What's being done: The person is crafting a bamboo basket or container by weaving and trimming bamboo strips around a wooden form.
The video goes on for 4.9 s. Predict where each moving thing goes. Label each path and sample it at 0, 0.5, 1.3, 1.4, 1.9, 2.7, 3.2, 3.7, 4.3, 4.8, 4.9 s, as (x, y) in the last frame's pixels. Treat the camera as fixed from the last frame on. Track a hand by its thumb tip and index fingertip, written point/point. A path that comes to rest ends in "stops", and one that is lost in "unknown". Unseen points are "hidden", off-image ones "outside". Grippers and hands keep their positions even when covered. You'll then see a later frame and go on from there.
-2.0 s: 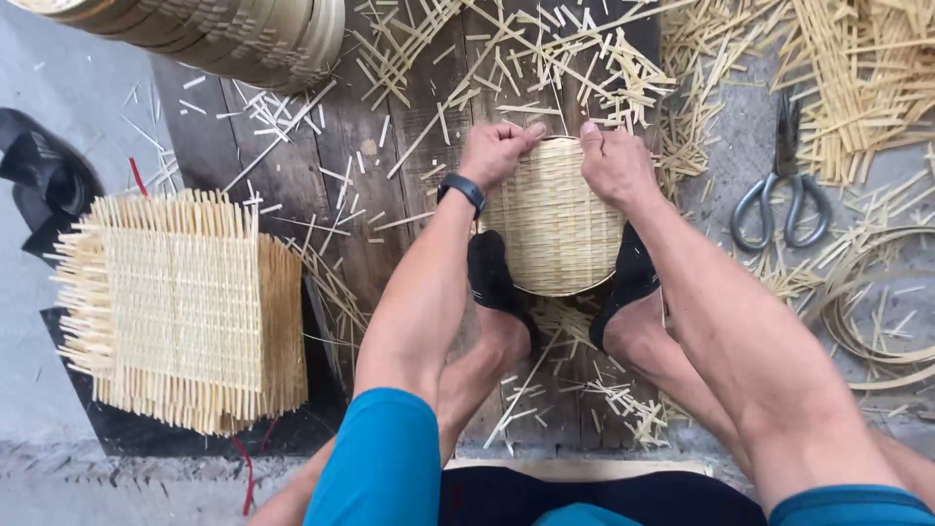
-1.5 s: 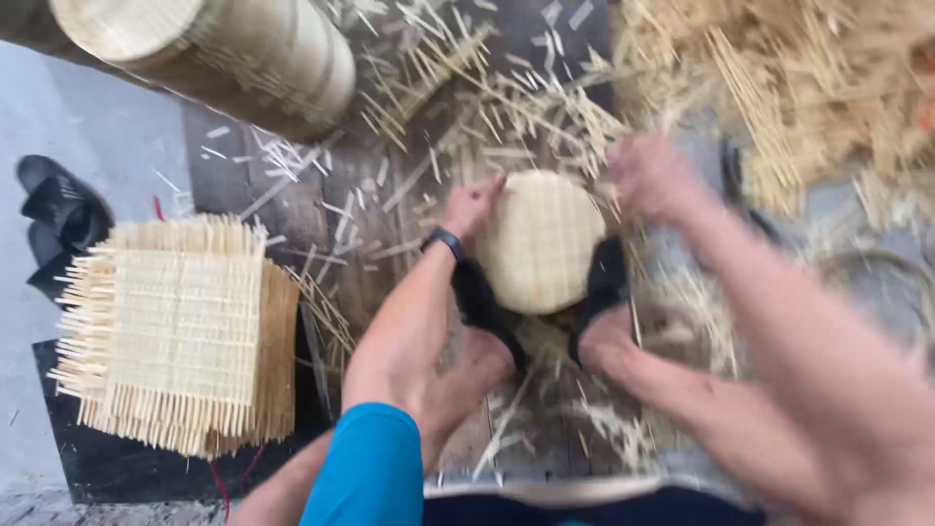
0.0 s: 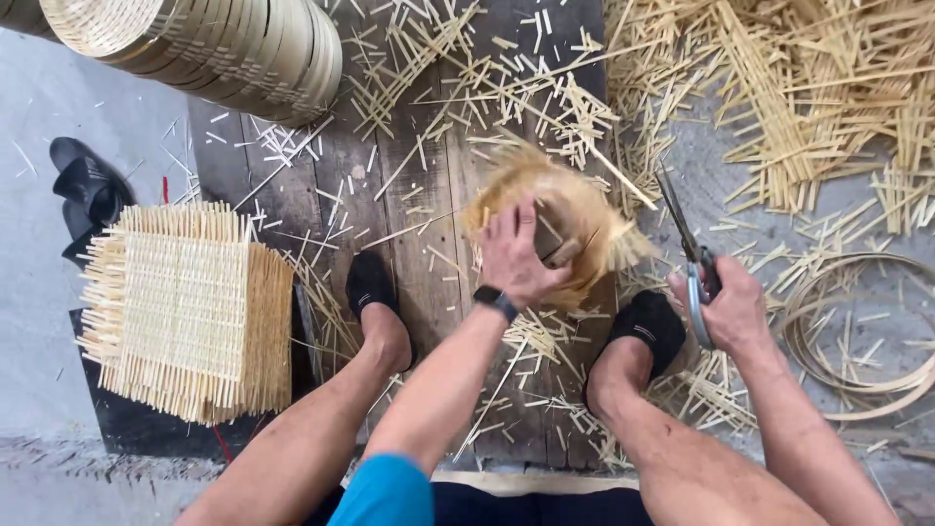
round woven bamboo tray: (562, 231) (548, 248) (547, 248) (550, 241) (552, 244) (552, 244) (544, 243) (540, 240) (546, 245) (541, 246) (538, 243)
large metal scissors: (692, 260) (641, 228) (653, 222) (661, 226) (637, 215) (619, 203) (631, 213) (639, 209) (624, 210) (635, 219) (643, 219)
left hand: (567, 272)/(520, 196) (573, 265)/(556, 207) (564, 279)/(580, 219) (587, 262)/(557, 205) (587, 264)/(552, 198) (567, 270)/(519, 202) (554, 288)/(543, 200) (548, 285)/(549, 202) (585, 265)/(547, 202) (571, 282)/(567, 211) (564, 287)/(571, 217)
right hand: (669, 286)/(703, 286) (657, 244)/(685, 235) (676, 235)/(692, 232) (668, 240)/(699, 235) (656, 237)/(684, 213) (644, 233)/(673, 201) (664, 239)/(677, 220) (658, 235)/(683, 217) (639, 240)/(657, 219) (656, 228)/(680, 231) (648, 232)/(682, 213)

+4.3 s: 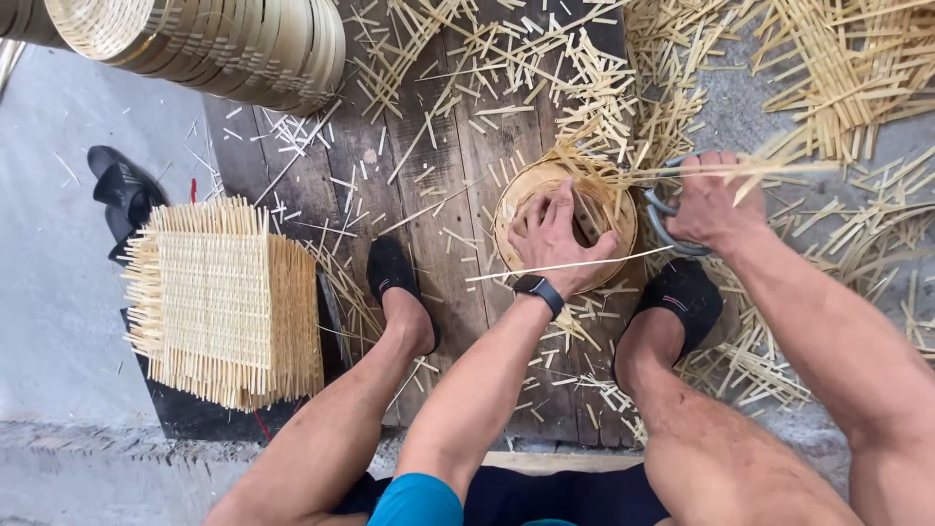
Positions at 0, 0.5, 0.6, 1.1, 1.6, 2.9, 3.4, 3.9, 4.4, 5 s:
round woven bamboo tray: (565, 226) (561, 228) (558, 224) (562, 230) (560, 232) (577, 257) (573, 259) (579, 262) (569, 251) (568, 218)
round wooden form with handle: (567, 226) (562, 228) (560, 226) (564, 230) (562, 232) (569, 263) (569, 262) (576, 262) (567, 253) (595, 232)
large metal scissors: (652, 183) (665, 191) (674, 190) (663, 178) (660, 182) (731, 171) stops
left hand: (609, 245)/(565, 181) (594, 263)/(586, 189) (587, 269)/(591, 195) (581, 283)/(598, 215) (580, 282)/(601, 222) (594, 194)/(585, 185) (510, 239)/(504, 235) (524, 279)/(532, 274) (550, 308)/(548, 294) (536, 247)/(540, 220)
right hand: (669, 214)/(690, 189) (689, 200)/(717, 200) (680, 204)/(719, 180) (675, 209)/(714, 181) (677, 217)/(712, 188) (632, 239)/(638, 240) (631, 260)/(644, 253) (641, 266)/(635, 264) (631, 265)/(628, 256) (574, 265)/(637, 197)

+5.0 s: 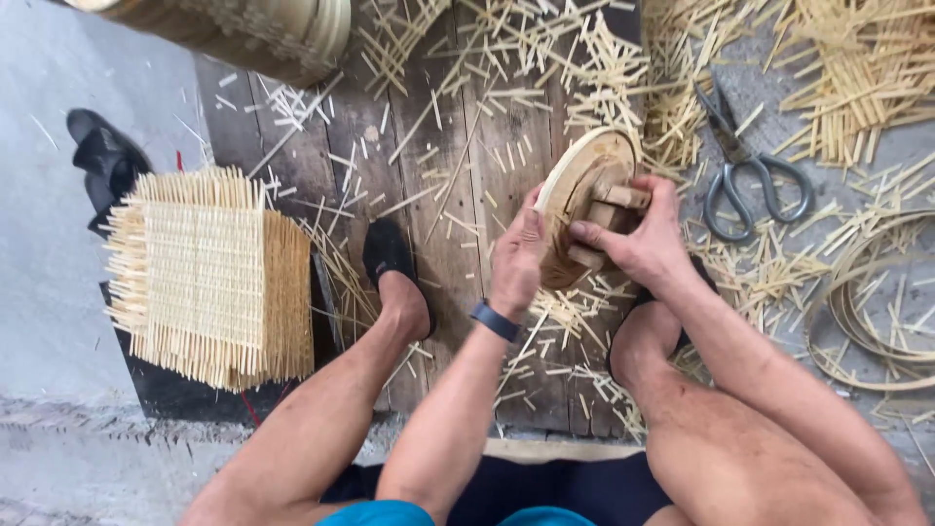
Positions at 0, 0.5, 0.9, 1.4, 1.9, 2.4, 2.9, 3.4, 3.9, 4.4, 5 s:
round woven bamboo tray: (573, 190) (589, 174) (532, 202) (560, 155) outside outside outside hidden hidden hidden hidden
round wooden form with handle: (596, 207) (615, 195) (747, 196) (715, 210) (709, 223) (689, 226) (531, 225) (537, 216) stops
square woven bamboo mat: (202, 278) (202, 278) (202, 278) (202, 278) (202, 278) (202, 278) (202, 278) (196, 275) (209, 265) (159, 251) (219, 279)
left hand: (540, 218)/(544, 192) (539, 179)/(548, 164) (476, 151)/(476, 156) (537, 234)/(553, 208) outside (152, 2)/outside (529, 190)/(528, 179) (301, 251)/(229, 226) (279, 289)/(219, 271) (202, 301)/(191, 285) (289, 314)/(243, 297)
right hand: (576, 239)/(643, 172) (592, 224)/(642, 189) (769, 227)/(775, 185) (763, 236)/(775, 203) (763, 238)/(777, 204) (749, 242)/(764, 207) (669, 186)/(615, 174) (612, 216)/(611, 199) (719, 185)/(721, 186) (695, 205)/(688, 210) (690, 205)/(686, 212)

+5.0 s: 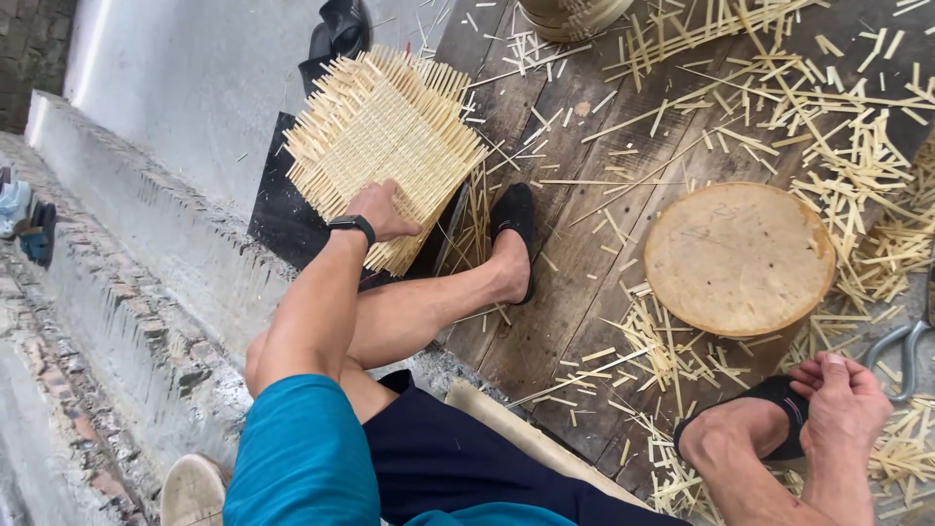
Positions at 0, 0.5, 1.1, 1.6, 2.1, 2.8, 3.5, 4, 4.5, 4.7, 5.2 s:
square woven bamboo mat: (389, 165) (389, 161) (408, 145) (385, 132) (661, 144) (712, 257) (760, 286) stops
thin bamboo hoop: hidden hidden hidden hidden hidden hidden outside (931, 444) (796, 435) (802, 427) (840, 264)
left hand: (415, 228)/(387, 192) (373, 205)/(346, 200) (310, 161)/(308, 160) (299, 160)/(291, 156) (525, 137)/(515, 121) (646, 239)/(640, 214) (737, 256)/(742, 219) (825, 299)/(846, 321) (823, 196)/(775, 318) (796, 214)/(737, 293) (699, 181)/(723, 221)
right hand: (832, 355)/(822, 359) (837, 358)/(829, 362) (829, 358)/(823, 365) (821, 361)/(814, 366) outside/(905, 296) (865, 340)/(899, 337) outside outside (788, 313)/(792, 293) (767, 295)/(781, 288) outside

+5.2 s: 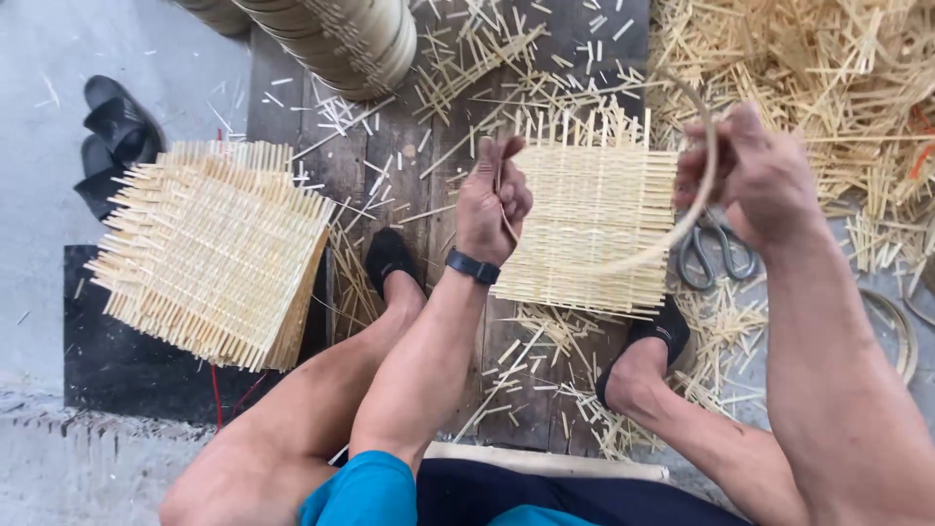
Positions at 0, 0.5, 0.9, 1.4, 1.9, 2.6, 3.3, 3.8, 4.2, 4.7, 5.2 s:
square woven bamboo mat: (587, 222) (587, 222) (587, 222) (587, 222) (587, 222) (587, 222) (587, 188) (567, 226) (562, 220) (566, 244) (561, 262)
thin bamboo hoop: (611, 172) (598, 228) (595, 194) (567, 227) (567, 227) (570, 226) (580, 214) (566, 228) (560, 223) (571, 244) (568, 258)
left hand: (501, 147)/(530, 172) (522, 147)/(509, 180) (496, 155)/(498, 185) (502, 214)/(497, 203) (502, 226)/(498, 212) (499, 229)/(495, 216) (552, 166)/(555, 166) (551, 153)/(548, 165) (552, 157)/(538, 176) (502, 211)/(494, 214) (500, 217)/(501, 224)
right hand: (689, 142)/(673, 146) (688, 156)/(709, 206) (704, 154)/(700, 204) (628, 211)/(637, 199) (625, 200)/(636, 201) (631, 200)/(643, 198) (534, 272)/(539, 224) (581, 165)/(580, 168) (591, 157)/(593, 189) (517, 190)/(535, 184) (512, 193)/(550, 189)

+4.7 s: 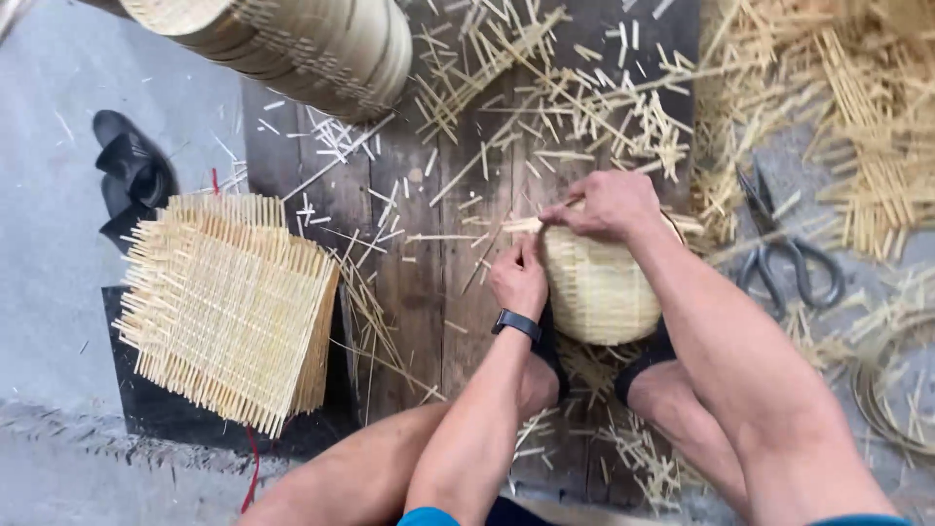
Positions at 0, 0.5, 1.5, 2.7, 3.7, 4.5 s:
round wooden form with handle: hidden hidden (618, 229) (618, 243) (634, 250) (647, 246)
large metal scissors: (774, 241) (774, 241) (728, 224) (763, 270) (698, 243) (697, 229)
square woven bamboo mat: (602, 278) (598, 290) (641, 246) (639, 249) (653, 262) (657, 256)
left hand: (526, 233)/(518, 235) (527, 230)/(530, 235) (613, 250)/(574, 218) (653, 273)/(623, 194) (686, 252)/(607, 207) (681, 280)/(644, 202)
right hand: (540, 216)/(564, 198) (536, 215)/(583, 200) (747, 270)/(782, 232) (737, 272)/(727, 276) (720, 270)/(755, 252) (722, 245)/(758, 236)

